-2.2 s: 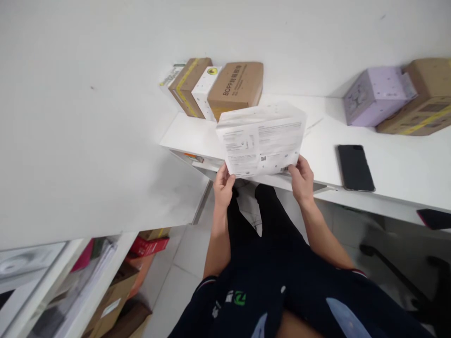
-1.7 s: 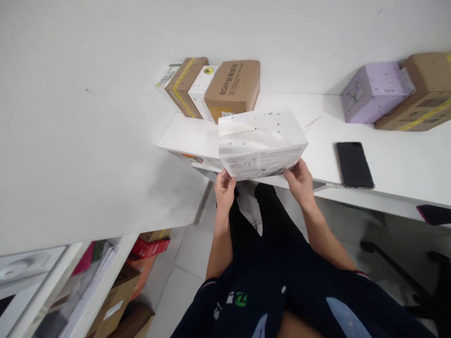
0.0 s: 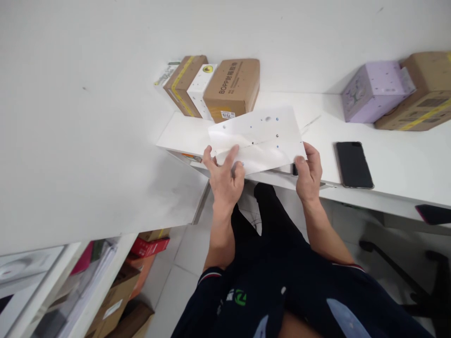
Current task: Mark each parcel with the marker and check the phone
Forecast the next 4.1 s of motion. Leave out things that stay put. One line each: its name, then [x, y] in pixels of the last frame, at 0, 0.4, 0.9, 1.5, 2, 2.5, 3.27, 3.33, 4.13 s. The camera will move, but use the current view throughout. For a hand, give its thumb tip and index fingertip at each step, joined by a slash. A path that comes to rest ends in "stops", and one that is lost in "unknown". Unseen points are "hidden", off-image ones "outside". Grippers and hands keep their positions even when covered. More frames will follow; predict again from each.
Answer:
white printed box with dots: [256, 140] [255, 138] [256, 139] [253, 140] [243, 139] [243, 137] [254, 136] [256, 135] [258, 134]
black marker: [295, 170] [295, 170] [295, 160] hidden [238, 149] [238, 150] hidden hidden [302, 157]
left hand: [242, 162]/[237, 148] [239, 158]/[234, 144] [240, 153]/[234, 141] [237, 156]/[234, 142] [236, 156]/[233, 143] [236, 155]/[232, 143] [239, 143]/[236, 134] [240, 141]/[237, 132] [236, 134]/[218, 116]
right hand: [297, 157]/[299, 142] [315, 148]/[308, 145] [290, 159]/[290, 150] [324, 147]/[344, 126] [258, 135]/[256, 132] [250, 140]/[250, 138] unknown

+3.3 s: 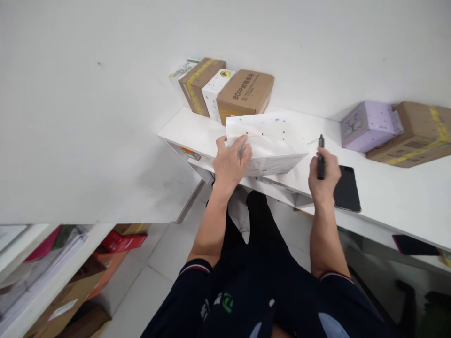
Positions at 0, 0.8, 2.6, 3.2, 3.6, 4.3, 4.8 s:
white printed box with dots: [264, 144] [267, 143] [277, 139] stops
black smartphone: [347, 189] [343, 180] [260, 186] [266, 183] [266, 179] [270, 171] [282, 173]
left hand: [247, 147]/[245, 137] [247, 139]/[231, 119] unknown

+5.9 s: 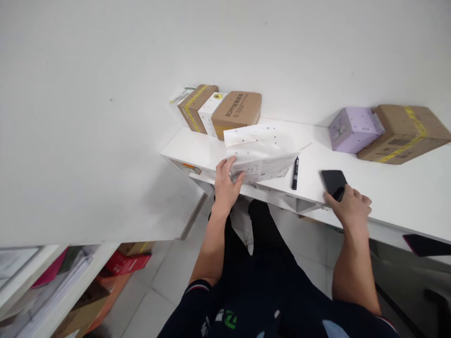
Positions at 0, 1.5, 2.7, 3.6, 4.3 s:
white printed box with dots: [262, 153] [243, 175] [167, 130] stops
purple patterned box: [354, 130] [354, 130] [354, 130] [303, 124] [258, 164]
left hand: [245, 173]/[234, 157] [217, 196]/[206, 172] unknown
right hand: [323, 192]/[342, 186] [280, 174]/[282, 162] [340, 155]/[358, 147] [305, 139]/[322, 122] [268, 179]/[276, 151]

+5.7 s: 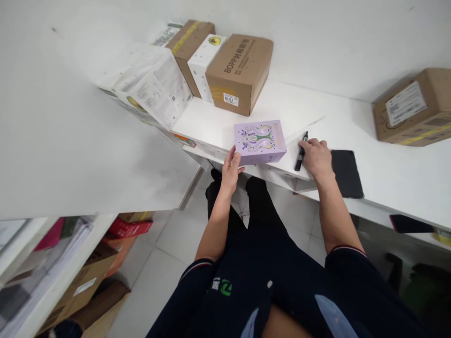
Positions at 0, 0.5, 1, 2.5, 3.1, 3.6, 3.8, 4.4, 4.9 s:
black marker: [301, 152] [343, 149] [303, 148] [290, 113] [328, 129] [291, 149] stops
black smartphone: [347, 174] [347, 174] [347, 174] [347, 174] [347, 174] [347, 174] [347, 174] [338, 173] [256, 181]
purple patterned box: [259, 142] [260, 143] [255, 136] [257, 127] [263, 130] stops
left hand: [237, 152]/[236, 145] [237, 152]/[237, 146] [241, 152]/[238, 142] [263, 152]/[264, 136] [258, 150]/[263, 136] [261, 153]/[264, 136] [255, 162]/[258, 145] [263, 184]/[269, 177] [255, 197]/[259, 178]
right hand: [306, 150]/[299, 145] [320, 134]/[317, 137] [292, 133]/[290, 119] [267, 116]/[267, 123] [306, 111]/[304, 109] [298, 140]/[290, 131] [307, 149]/[312, 133] [324, 170]/[356, 156] [261, 185]/[278, 158]

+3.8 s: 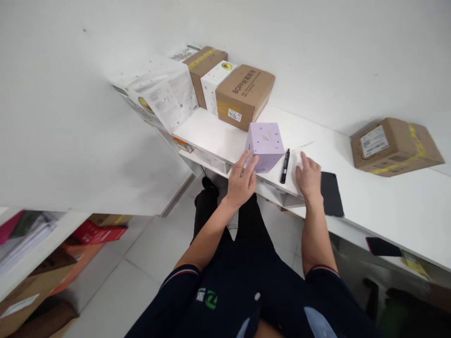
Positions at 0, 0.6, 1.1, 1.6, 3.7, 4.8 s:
black smartphone: [332, 194] [323, 190] [255, 186] [264, 188] [300, 179] [328, 188]
purple patterned box: [266, 146] [266, 147] [266, 147] [266, 147] [266, 147] [221, 164]
left hand: [252, 172]/[257, 158] [257, 195]/[264, 188] [250, 205]/[255, 188] [246, 193]/[259, 188] unknown
right hand: [298, 167]/[303, 154] [312, 188]/[339, 179] [257, 194]/[274, 171] [277, 191]/[278, 187] [276, 200]/[295, 178] [317, 195]/[337, 190]

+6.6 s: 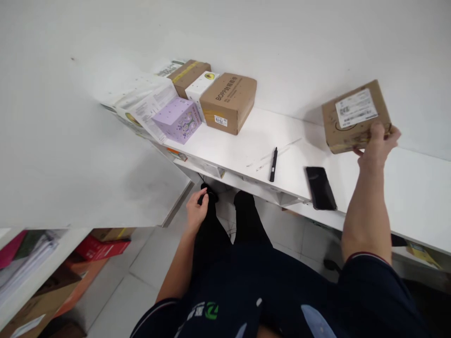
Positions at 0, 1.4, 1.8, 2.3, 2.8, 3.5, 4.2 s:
brown carton with yellow tape and shipping label: [356, 117] [235, 161] [233, 151] [240, 155] [239, 152] [239, 153] [241, 157]
left hand: [207, 193]/[208, 189] [215, 176]/[216, 165] [227, 188]/[217, 168] [233, 180]/[213, 157] [239, 176]/[228, 157] [240, 175]/[228, 156] [235, 185]/[232, 174]
right hand: [371, 129]/[377, 122] [243, 176]/[247, 166] [255, 180]/[273, 157] [255, 179]/[272, 154] [250, 178]/[254, 157] [250, 177]/[255, 157] [257, 186]/[263, 172]

